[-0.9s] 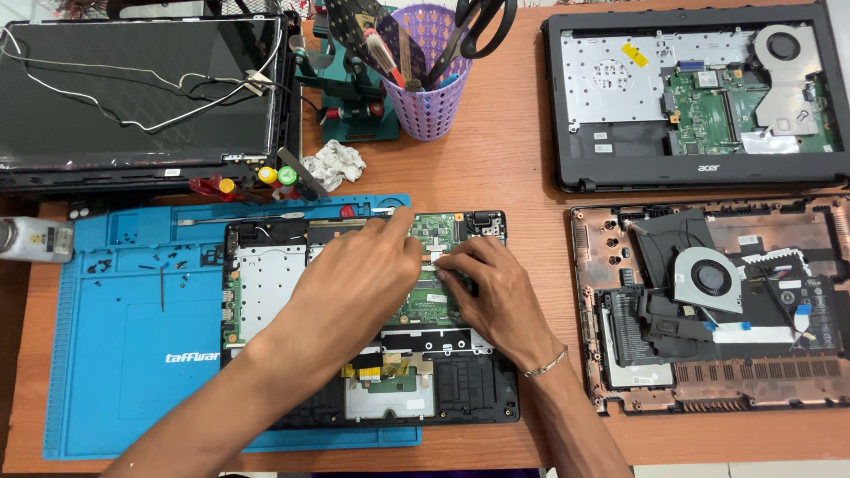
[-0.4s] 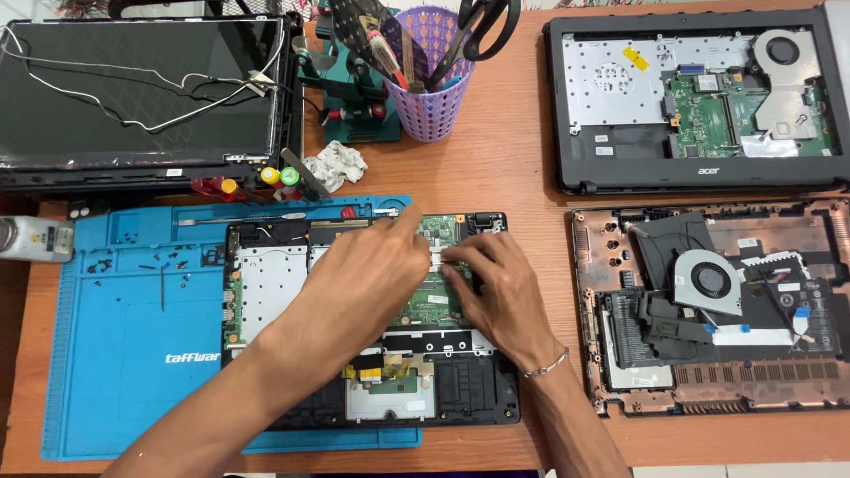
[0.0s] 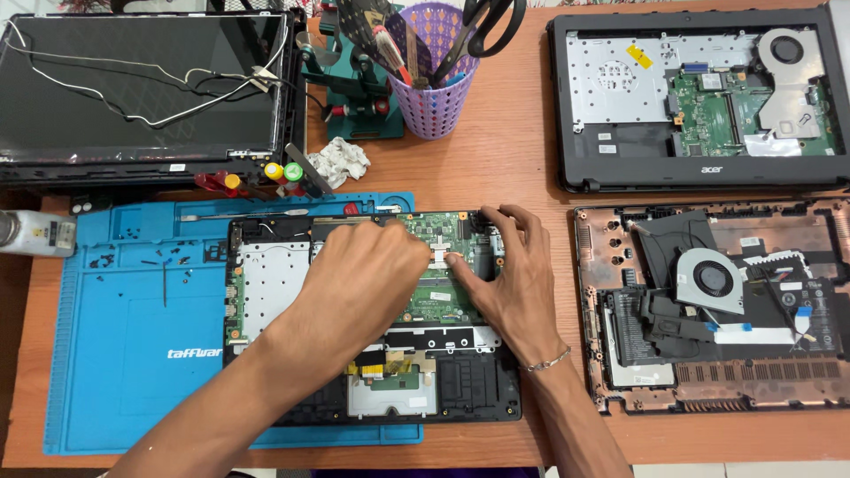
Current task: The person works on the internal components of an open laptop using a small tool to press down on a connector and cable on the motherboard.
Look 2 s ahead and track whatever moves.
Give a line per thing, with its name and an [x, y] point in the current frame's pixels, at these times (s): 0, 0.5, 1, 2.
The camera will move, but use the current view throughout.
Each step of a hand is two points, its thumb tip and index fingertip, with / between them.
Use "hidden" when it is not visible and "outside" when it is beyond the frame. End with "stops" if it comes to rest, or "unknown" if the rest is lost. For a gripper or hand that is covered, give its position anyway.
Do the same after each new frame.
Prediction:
left hand: [403, 269]/[405, 270] [392, 281]/[415, 255] [378, 277]/[388, 252] [400, 274]/[400, 259]

